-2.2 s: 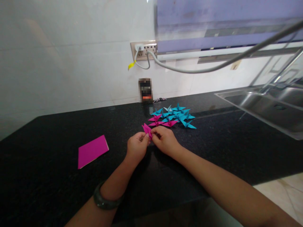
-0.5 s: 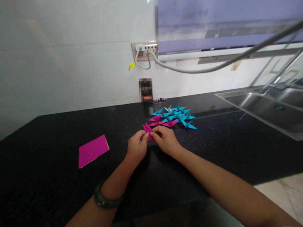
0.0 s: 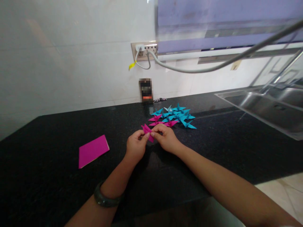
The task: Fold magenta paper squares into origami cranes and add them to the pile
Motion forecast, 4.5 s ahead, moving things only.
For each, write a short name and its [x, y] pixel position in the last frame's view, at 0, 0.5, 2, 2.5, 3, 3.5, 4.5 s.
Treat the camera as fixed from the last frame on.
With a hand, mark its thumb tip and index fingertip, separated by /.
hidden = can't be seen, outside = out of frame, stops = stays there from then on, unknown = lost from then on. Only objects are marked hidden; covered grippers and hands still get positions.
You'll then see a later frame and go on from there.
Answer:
partly folded magenta paper crane: [148, 132] [148, 132] [148, 134] [150, 138] stops

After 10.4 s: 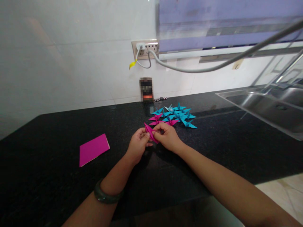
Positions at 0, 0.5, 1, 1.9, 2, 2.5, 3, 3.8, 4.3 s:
right hand: [153, 133]/[153, 133] [150, 133]/[152, 133] [150, 133]/[152, 133] [153, 131]/[154, 129] [153, 131]/[154, 129] [152, 131]/[155, 129] [152, 131]/[155, 129] [152, 132]/[153, 127] [153, 130]/[155, 125]

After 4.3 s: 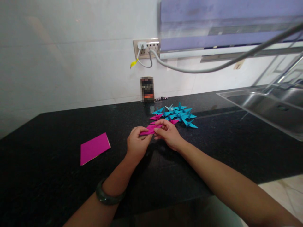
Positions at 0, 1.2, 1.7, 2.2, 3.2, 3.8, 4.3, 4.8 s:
partly folded magenta paper crane: [151, 129] [152, 130] [152, 131] [153, 131] [154, 137] [153, 133] [149, 132] [147, 131]
left hand: [151, 134]/[148, 131] [151, 133]/[154, 135] [153, 133]/[154, 140] [154, 133]/[155, 139] [153, 133]/[155, 139] [154, 133]/[153, 135] [150, 129]/[149, 132] [147, 129]/[148, 131]
right hand: [154, 129]/[156, 124] [152, 131]/[154, 132] [153, 131]/[154, 132] [153, 131]/[154, 134] [153, 130]/[155, 132] [154, 128]/[156, 130] [153, 130]/[155, 134] [148, 130]/[150, 133]

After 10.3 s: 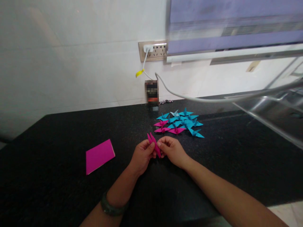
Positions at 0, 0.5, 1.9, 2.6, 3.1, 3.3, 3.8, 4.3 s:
partly folded magenta paper crane: [155, 144] [154, 145] [159, 151] [153, 147] [155, 148] [158, 148] [160, 149] [158, 147]
left hand: [157, 143]/[156, 146] [156, 143]/[156, 146] [162, 149]/[162, 150] [154, 143]/[152, 146] [156, 144]/[155, 148] [156, 145]/[156, 149] stops
right hand: [157, 143]/[157, 146] [158, 145]/[156, 147] [157, 144]/[162, 146] [160, 151]/[155, 146] [158, 151]/[155, 148] [159, 146]/[159, 149] [160, 143]/[163, 146] [157, 143]/[161, 147]

